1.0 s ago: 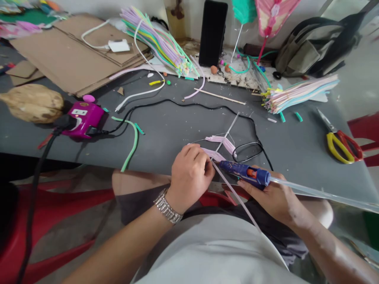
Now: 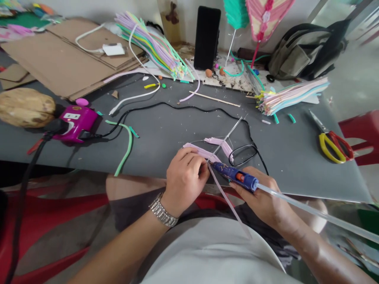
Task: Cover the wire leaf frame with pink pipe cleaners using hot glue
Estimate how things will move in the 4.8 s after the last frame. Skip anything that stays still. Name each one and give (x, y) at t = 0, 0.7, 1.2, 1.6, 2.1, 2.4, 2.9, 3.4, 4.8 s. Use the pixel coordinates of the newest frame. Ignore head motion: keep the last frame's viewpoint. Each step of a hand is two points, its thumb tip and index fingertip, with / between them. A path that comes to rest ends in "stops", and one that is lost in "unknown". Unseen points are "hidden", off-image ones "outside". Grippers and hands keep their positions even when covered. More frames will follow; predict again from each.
blue hot glue gun: (236, 176) (231, 176) (232, 176) (232, 176) (231, 176) (232, 176) (233, 177) (233, 176) (246, 161)
right hand: (234, 181)/(240, 185) (233, 180)/(239, 187) (234, 179)/(240, 186) (234, 179)/(241, 187) (234, 178)/(242, 187) (235, 179)/(242, 187) (235, 179)/(243, 187) (236, 179)/(243, 188) (235, 166)/(224, 168)

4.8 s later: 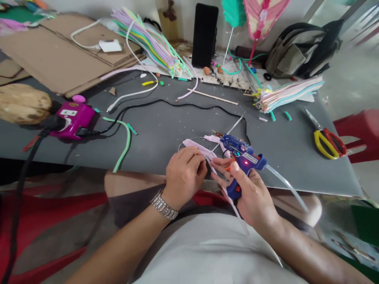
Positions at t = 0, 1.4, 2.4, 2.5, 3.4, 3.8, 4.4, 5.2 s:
blue hot glue gun: (243, 155) (244, 156) (244, 156) (245, 156) (306, 171) (304, 175) (309, 177) (310, 178)
pink pipe cleaner: (227, 193) (220, 166) (217, 163) (217, 163) (235, 189) stops
left hand: (201, 160)/(205, 163) (202, 160)/(207, 160) (198, 159)/(203, 157) (198, 159)/(203, 157) (196, 157)/(199, 152) (198, 159)/(203, 160) (200, 167)/(208, 168) (220, 185)/(213, 167)
right hand: (232, 161)/(222, 163) (233, 160)/(221, 163) (234, 162)/(223, 163) (234, 162)/(222, 163) (283, 177)/(276, 175) (279, 180)/(273, 175) (285, 179)/(277, 176) (280, 180)/(276, 178)

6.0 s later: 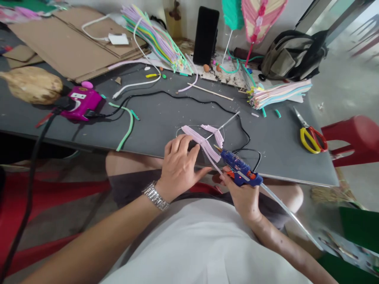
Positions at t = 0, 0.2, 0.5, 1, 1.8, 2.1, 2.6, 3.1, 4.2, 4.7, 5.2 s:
blue hot glue gun: (240, 169) (241, 166) (239, 166) (243, 164) (249, 159) (235, 149) (231, 148) (230, 149) (237, 167) (232, 167) (230, 166)
pink pipe cleaner: (217, 167) (217, 167) (217, 167) (220, 167) (220, 177) (201, 180) (211, 177) (209, 179) (210, 176) stops
left hand: (212, 168)/(201, 148) (212, 169)/(200, 148) (210, 167)/(203, 149) (206, 168)/(216, 163) (214, 166)/(217, 166) (200, 170)/(205, 169) (206, 166)/(209, 167) (205, 166)/(207, 167) (201, 168)/(208, 166) stops

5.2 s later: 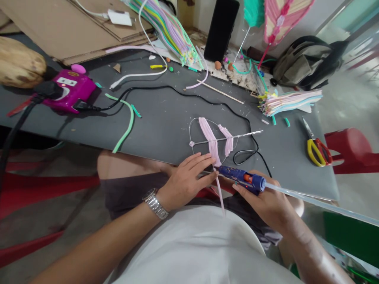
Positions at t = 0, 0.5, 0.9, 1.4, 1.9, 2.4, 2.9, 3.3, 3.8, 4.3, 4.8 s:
blue hot glue gun: (243, 179) (244, 180) (243, 179) (243, 182) (282, 162) (301, 161) (292, 165) stops
pink pipe cleaner: (219, 188) (219, 188) (219, 188) (219, 188) (219, 188) (219, 188) (219, 188) (226, 196) (228, 197) (229, 195) (234, 181)
right hand: (236, 184)/(239, 187) (237, 185)/(239, 187) (237, 185)/(238, 186) (237, 186)/(240, 190) (263, 168)/(263, 176) (293, 166)/(290, 168) (231, 186)/(228, 183) (222, 176)/(218, 174) (221, 175)/(215, 176) (221, 176)/(215, 176) (220, 169)/(217, 172)

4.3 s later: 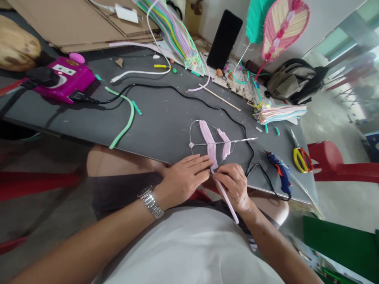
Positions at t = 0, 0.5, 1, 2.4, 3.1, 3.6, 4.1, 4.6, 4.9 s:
pink pipe cleaner: (225, 196) (231, 183) (226, 156) (217, 143) stops
thin wooden stick: (220, 97) (220, 97) (220, 97) (220, 97) (220, 97) (220, 97) (220, 97) (221, 96) (266, 143)
left hand: (205, 175)/(210, 175) (206, 175)/(209, 176) (205, 174)/(206, 175) (209, 150)/(211, 152) stops
right hand: (217, 177)/(212, 178) (217, 171)/(214, 174) (212, 163)/(212, 166) (221, 166)/(214, 170) (218, 175)/(211, 171) (218, 174)/(210, 172) (233, 159)/(228, 159) (236, 96)/(238, 105) (232, 150)/(233, 155)

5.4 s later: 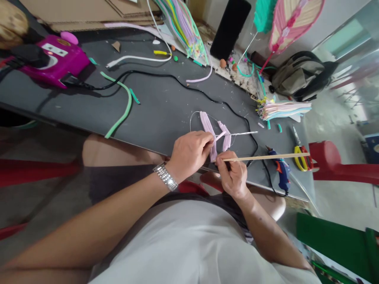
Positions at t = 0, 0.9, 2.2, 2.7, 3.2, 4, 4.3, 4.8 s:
pink pipe cleaner: (218, 137) (218, 137) (204, 137) (201, 136) (209, 140) (204, 149) (206, 148) (207, 146)
thin wooden stick: (265, 157) (258, 151) (234, 103) (238, 100) stops
red and yellow scissors: (300, 151) (300, 151) (300, 151) (281, 166) (265, 179) (236, 178) stops
left hand: (209, 143)/(210, 147) (208, 144)/(209, 148) (205, 145)/(198, 148) (204, 146)/(199, 148) (205, 148)/(205, 150) (204, 149)/(206, 155) stops
right hand: (221, 161)/(217, 165) (220, 158)/(217, 164) (256, 115)/(254, 113) unknown

